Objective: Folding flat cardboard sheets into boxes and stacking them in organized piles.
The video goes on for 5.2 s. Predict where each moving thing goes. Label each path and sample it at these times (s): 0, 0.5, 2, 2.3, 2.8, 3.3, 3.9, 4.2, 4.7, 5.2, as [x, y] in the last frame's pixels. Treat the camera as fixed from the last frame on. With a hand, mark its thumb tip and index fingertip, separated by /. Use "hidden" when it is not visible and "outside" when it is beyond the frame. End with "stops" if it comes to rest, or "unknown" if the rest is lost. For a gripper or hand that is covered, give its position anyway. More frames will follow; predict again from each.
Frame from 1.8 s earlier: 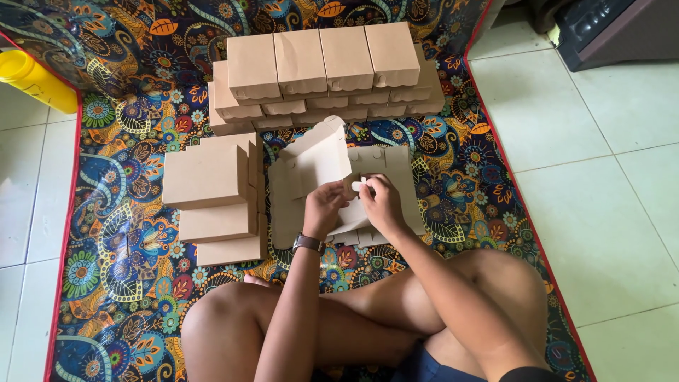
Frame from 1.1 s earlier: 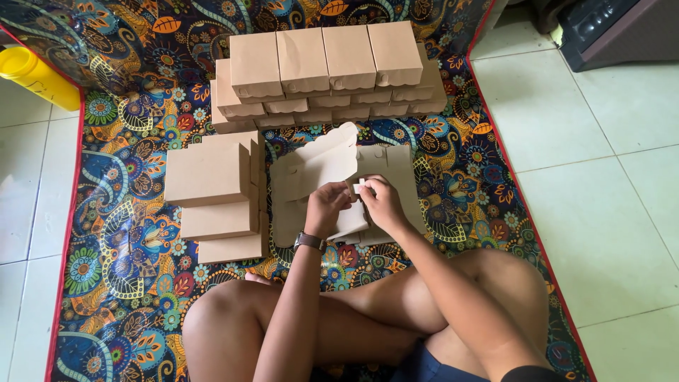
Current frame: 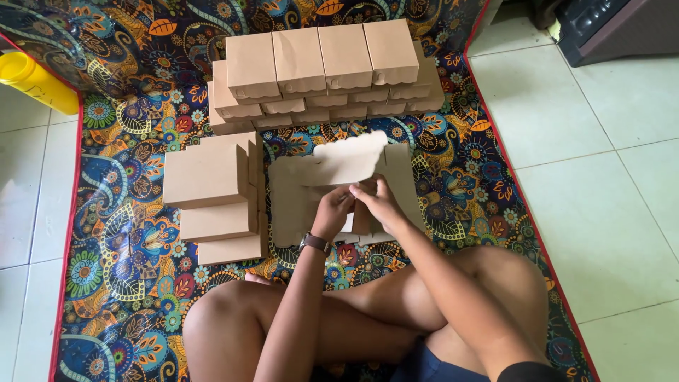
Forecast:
brown cardboard box: [345, 178] [329, 190] [347, 198] [352, 196] [353, 194] [361, 198] [355, 196] stops
left hand: [352, 197]/[358, 190] [353, 177]/[307, 150] [350, 183]/[343, 172] [348, 182]/[344, 167] [346, 181]/[338, 156] [350, 192]/[354, 159] [314, 174]/[311, 171] [343, 180]/[343, 178] [344, 178]/[344, 177] [350, 179]/[349, 177]
right hand: [348, 188]/[363, 178] [331, 225]/[337, 204] [359, 176]/[361, 178] [361, 175]/[361, 175] [353, 177]/[352, 175] [350, 190]/[355, 156] [388, 152]/[399, 144] [358, 173]/[358, 180] [356, 181]/[356, 180] [353, 181]/[355, 181]

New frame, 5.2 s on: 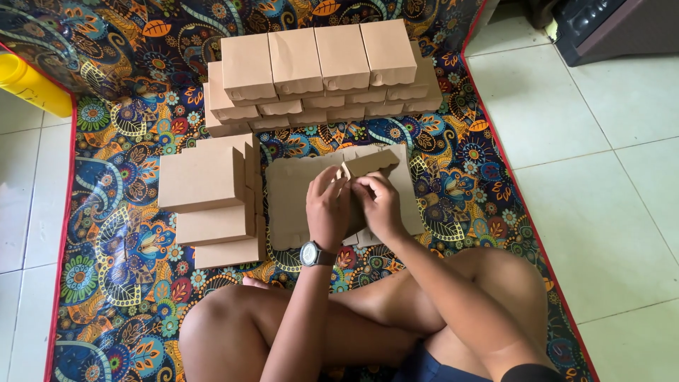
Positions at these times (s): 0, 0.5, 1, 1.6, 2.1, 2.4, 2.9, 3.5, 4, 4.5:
brown cardboard box: [356, 197] [364, 193] [355, 190] [357, 192] [360, 197] [358, 200] [356, 202] [328, 185] [315, 97] [271, 36]
left hand: [349, 183]/[348, 181] [351, 187]/[342, 168] [318, 176]/[313, 164] [315, 196]/[312, 163] [321, 202]/[326, 195] [325, 219]/[333, 199] [321, 219]/[334, 191] [288, 175]/[291, 174] [334, 176]/[334, 171] [340, 198]/[344, 196]
right hand: [352, 184]/[354, 185] [352, 181]/[352, 184] [394, 159]/[409, 143] [393, 184]/[387, 167] [405, 188]/[380, 178] [395, 192]/[381, 194] [392, 186]/[362, 182] [358, 209]/[348, 187] [349, 126]/[348, 103] [291, 60]/[289, 40]

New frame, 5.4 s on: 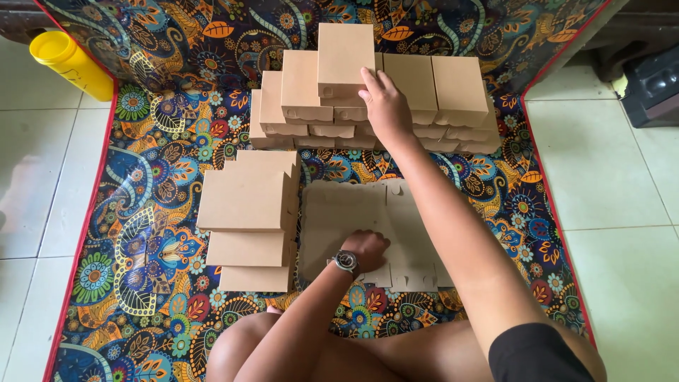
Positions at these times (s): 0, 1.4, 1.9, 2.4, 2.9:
flat die-cut cardboard sheet: [363, 223] [363, 223] [372, 228] [373, 218] [398, 250]
left hand: [378, 256]/[379, 250] [372, 285]/[373, 263] [372, 258]/[372, 258] [415, 305]/[420, 279] [413, 282]/[414, 254]
right hand: [363, 91]/[364, 67] [400, 299]/[402, 267] [419, 260]/[410, 257] [434, 240]/[430, 237] [440, 295]/[433, 288]

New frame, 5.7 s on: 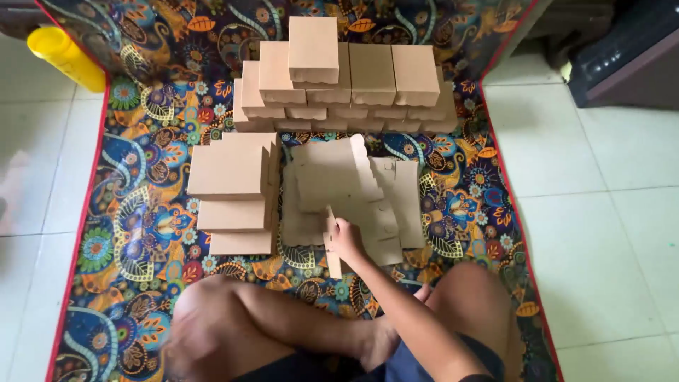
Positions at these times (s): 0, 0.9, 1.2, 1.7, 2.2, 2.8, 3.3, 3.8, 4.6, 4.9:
left hand: [233, 308]/[247, 293] [321, 251]/[321, 229] [333, 257]/[339, 224] [349, 257]/[349, 236] [362, 262]/[361, 237] [360, 262]/[359, 237] [356, 271]/[345, 227] [328, 236]/[326, 223] [331, 242]/[333, 222] [331, 274]/[332, 257]
right hand: [334, 228]/[334, 226] [395, 233]/[400, 222] [364, 254]/[364, 239] [380, 258]/[364, 245] [376, 222]/[374, 212] [379, 274]/[377, 269] [351, 258]/[355, 245] [350, 264]/[348, 240] stops

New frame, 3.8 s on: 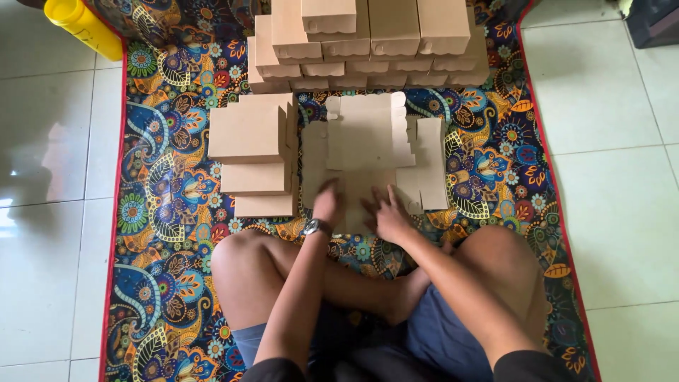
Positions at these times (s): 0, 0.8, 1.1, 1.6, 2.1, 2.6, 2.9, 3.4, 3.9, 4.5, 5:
left hand: [342, 195]/[339, 182] [344, 202]/[347, 181] [345, 233]/[347, 217] [353, 223]/[345, 217] [344, 180]/[337, 168] [348, 187]/[350, 173] [346, 169]/[337, 150] [360, 151]/[350, 143] [349, 130]/[344, 129] [343, 133]/[341, 119] [339, 125]/[331, 96]
right hand: [364, 223]/[362, 199] [363, 223]/[363, 199] [365, 224]/[362, 201] [380, 194]/[381, 193] [399, 177]/[414, 159] [372, 178]/[385, 175] [398, 149]/[400, 150] [392, 144]/[382, 137] [382, 130]/[388, 125] [382, 133]/[379, 113] [404, 121]/[414, 101]

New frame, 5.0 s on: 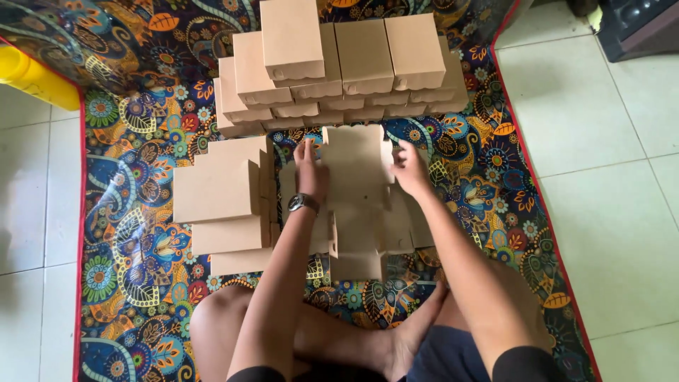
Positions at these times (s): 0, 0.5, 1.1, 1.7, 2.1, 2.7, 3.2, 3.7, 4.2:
flat die-cut cardboard sheet: [355, 202] [354, 218] [355, 219] [357, 207] [357, 204] [354, 207] [361, 205] [361, 200] [360, 197]
left hand: [322, 172]/[311, 142] [347, 289]/[340, 255] [336, 284]/[332, 255] [333, 240]/[336, 235] [342, 253]/[337, 237] [344, 265]/[342, 223] [343, 246]/[340, 241] [343, 228]/[344, 196] [346, 225]/[345, 194]
right hand: [391, 167]/[399, 144] [374, 266]/[380, 258] [388, 293]/[384, 266] [376, 247]/[373, 234] [373, 253]/[371, 230] [369, 265]/[364, 224] [397, 239]/[385, 234] [385, 221]/[386, 200] [388, 223]/[384, 202]

